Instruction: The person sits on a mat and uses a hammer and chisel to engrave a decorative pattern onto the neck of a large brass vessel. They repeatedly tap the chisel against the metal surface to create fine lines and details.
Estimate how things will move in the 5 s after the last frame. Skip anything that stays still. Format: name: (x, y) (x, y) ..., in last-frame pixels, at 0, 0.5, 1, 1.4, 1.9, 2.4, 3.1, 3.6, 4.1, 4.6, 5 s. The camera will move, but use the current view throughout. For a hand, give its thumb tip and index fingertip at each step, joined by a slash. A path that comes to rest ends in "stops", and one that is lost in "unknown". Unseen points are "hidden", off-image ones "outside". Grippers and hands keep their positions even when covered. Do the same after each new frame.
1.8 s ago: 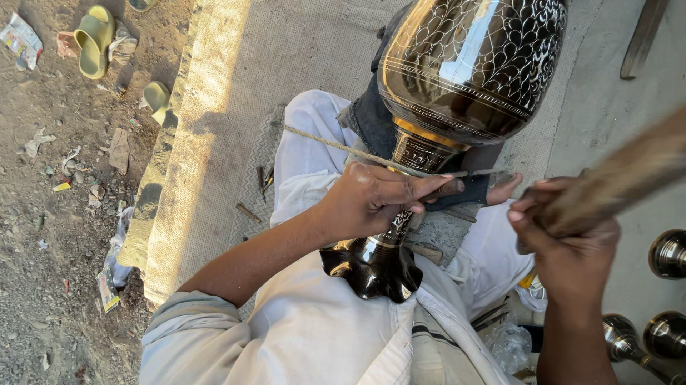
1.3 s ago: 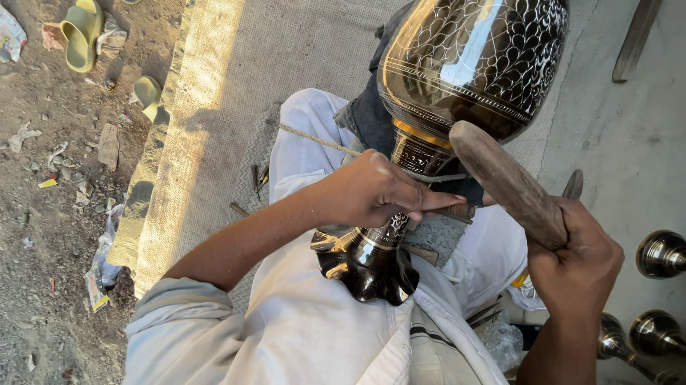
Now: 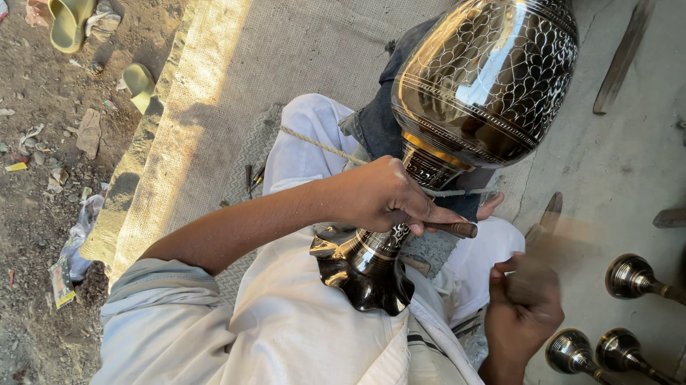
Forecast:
wooden mallet stick: (541, 262) (525, 262) (577, 275) (577, 276) (478, 255) (572, 269) (512, 237) (363, 267) (366, 263) (512, 236) (496, 198)
small metal chisel: (447, 228) (447, 226) (447, 225) (445, 224) (430, 221) (435, 220) (375, 201) (325, 183) (333, 189) (387, 214) (388, 223)
large engraved black brass vase: (459, 120) (459, 120) (459, 120) (459, 120) (459, 120) (459, 120) (459, 120) (437, 124) (439, 122) (458, 126) (458, 126)
left hand: (405, 228)/(444, 230) (411, 232)/(443, 227) (412, 229)/(430, 228) (410, 229)/(427, 227) (389, 220)/(438, 220) (388, 222)/(451, 215) (367, 221)/(379, 191) (330, 201)/(331, 165) (332, 215)/(340, 178) (376, 232)/(399, 202) (364, 225)/(403, 217)
right hand: (498, 270)/(514, 256) (499, 274)/(523, 259) (494, 277)/(510, 270) (494, 273)/(509, 274) (487, 275)/(505, 264) (486, 258)/(510, 249) (452, 270)/(471, 258) (382, 310)/(395, 270) (385, 288)/(390, 263) (450, 270)/(477, 244) (481, 244)/(501, 219)

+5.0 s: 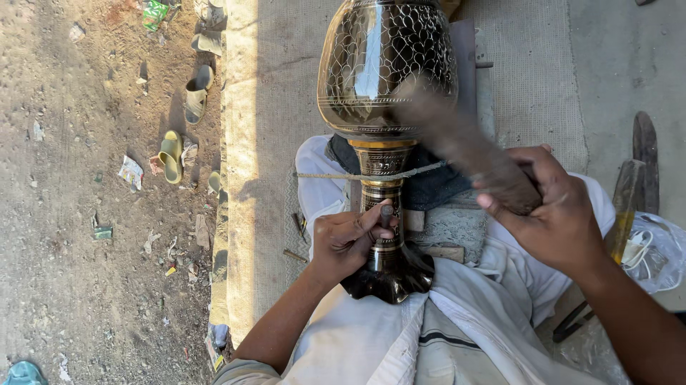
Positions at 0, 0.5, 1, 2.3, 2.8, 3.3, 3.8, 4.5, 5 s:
wooden mallet stick: (474, 152) (461, 154) (437, 202) (461, 197) (451, 186) (510, 142) (426, 198) (435, 202) (453, 184)
small metal chisel: (385, 217) (387, 217) hidden (395, 221) (400, 216) (400, 213) hidden hidden (390, 210)
left hand: (370, 227)/(389, 206) (373, 229)/(388, 204) (379, 230)/(393, 206) (382, 231)/(400, 219) (382, 231)/(402, 211) (382, 234)/(396, 213) (383, 229)/(398, 206) (383, 232)/(399, 213) (388, 231)/(391, 202)
right hand: (484, 203)/(488, 170) (494, 207)/(479, 167) (495, 206)/(479, 177) (490, 209)/(478, 193) (519, 196)/(497, 179) (486, 187)/(467, 169) (485, 193)/(469, 173) (492, 206)/(475, 183) (529, 207)/(504, 176)

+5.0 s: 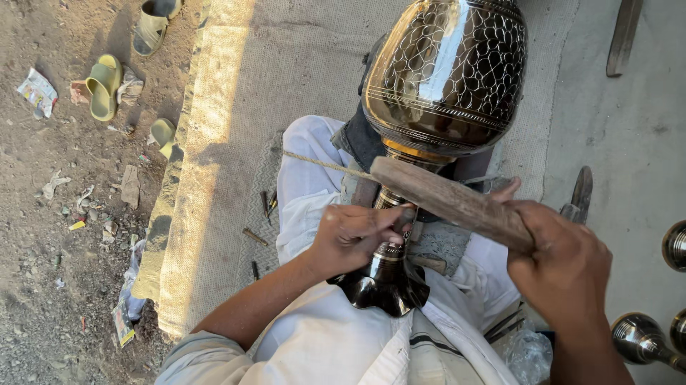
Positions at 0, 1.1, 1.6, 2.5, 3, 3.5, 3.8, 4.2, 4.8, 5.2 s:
wooden mallet stick: (459, 205) (424, 212) (424, 205) (441, 221) (438, 199) (454, 185) (449, 205) (545, 162) (532, 193) (558, 180)
small metal chisel: (403, 219) (359, 228) (356, 226) (368, 230) (381, 220) (386, 224) (391, 225) (402, 222) (359, 196) (369, 214)
left hand: (392, 238)/(411, 214) (361, 231)/(379, 223) (354, 228)/(372, 224) (365, 233)/(381, 225) (372, 228)/(394, 219) (378, 231)/(398, 219) (380, 233)/(402, 220) (383, 232)/(410, 213) (362, 220)/(359, 188) (366, 219)/(383, 207)
right hand: (522, 241)/(511, 210) (480, 244)/(474, 201) (477, 245)/(469, 211) (493, 252)/(485, 229) (484, 220)/(490, 185) (478, 214)/(480, 198) (494, 226)/(490, 203) (515, 207)/(526, 177) (473, 243)/(492, 225) (479, 236)/(516, 206)

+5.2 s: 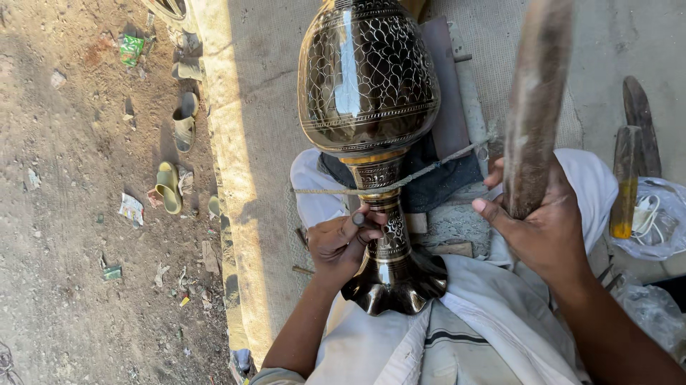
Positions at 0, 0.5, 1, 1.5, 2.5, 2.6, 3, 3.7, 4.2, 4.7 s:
wooden mallet stick: (535, 118) (418, 173) (394, 161) (433, 189) (441, 187) (449, 183) (443, 179) (516, 71) (469, 85) (449, 162)
small metal chisel: (363, 221) (360, 213) (356, 219) hidden hidden hidden (385, 215) (386, 194) (391, 196) (400, 213)
left hand: (368, 225)/(369, 211) (372, 221)/(364, 200) (366, 222)/(365, 204) (360, 226)/(365, 218) (377, 223)/(383, 213) (379, 223)/(381, 212) (391, 224)/(386, 208) (390, 213)/(376, 185) (385, 215)/(381, 188) (385, 230)/(395, 204)
right hand: (478, 204)/(503, 160) (477, 177)/(441, 143) (477, 181)/(446, 149) (492, 193)/(450, 151) (529, 182)/(491, 154) (525, 181)/(487, 148) (528, 167)/(489, 146) (458, 143)/(450, 115) (470, 164)/(445, 151) (528, 163)/(486, 137)

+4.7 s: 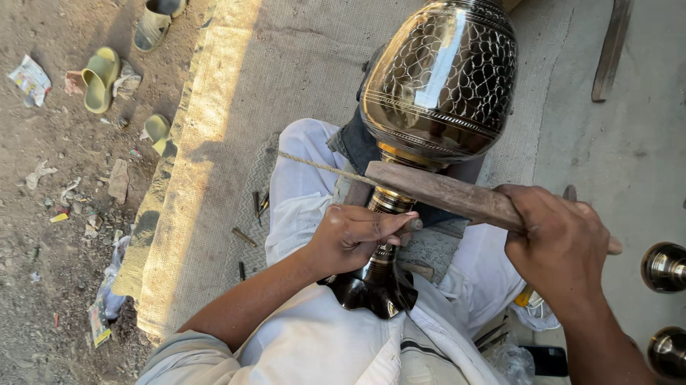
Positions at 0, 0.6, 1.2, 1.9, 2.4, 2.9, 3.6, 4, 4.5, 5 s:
wooden mallet stick: (461, 199) (470, 205) (458, 216) (466, 212) (507, 215) (514, 211) (474, 213) (600, 164) (583, 139) (474, 182)
small metal chisel: (408, 226) (405, 221) (399, 227) (409, 222) (413, 220) (415, 220) (406, 221) (412, 208) (408, 214) (407, 215)
left hand: (381, 235)/(413, 216) (376, 233)/(405, 217) (378, 229)/(409, 216) (381, 228)/(416, 213) (380, 230)/(417, 214) (389, 229)/(416, 215) (389, 229)/(418, 210) (385, 223)/(413, 199) (380, 225)/(411, 204) (390, 235)/(413, 206)
right hand: (526, 228)/(506, 192) (496, 228)/(493, 198) (508, 233)/(498, 203) (507, 237)/(506, 205) (504, 234)/(514, 215) (510, 240)/(509, 217) (507, 233)/(510, 213) (491, 203)/(500, 175) (485, 208)/(487, 196) (511, 223)/(504, 197)

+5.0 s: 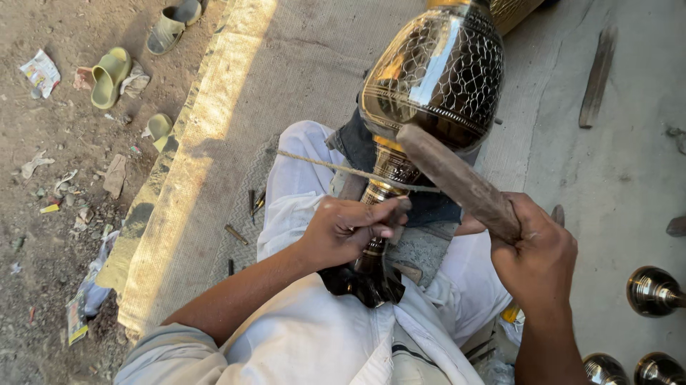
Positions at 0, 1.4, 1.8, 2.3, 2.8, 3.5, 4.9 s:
wooden mallet stick: (464, 184) (455, 196) (465, 200) (487, 195) (445, 217) (428, 206) (490, 188)
small metal chisel: (398, 211) (391, 219) (393, 217) (393, 218) (392, 221) (396, 223) (364, 195)
left hand: (381, 231)/(404, 201) (371, 231)/(397, 218) (369, 228)/(400, 211) (368, 229)/(399, 211) (372, 232)/(399, 217) (368, 230)/(402, 210) (367, 209)/(374, 182)
right hand: (498, 225)/(491, 199) (476, 237)/(473, 207) (467, 230)/(473, 210) (468, 233)/(480, 201) (472, 236)/(472, 214) (479, 233)/(476, 212) (460, 233)/(486, 217)

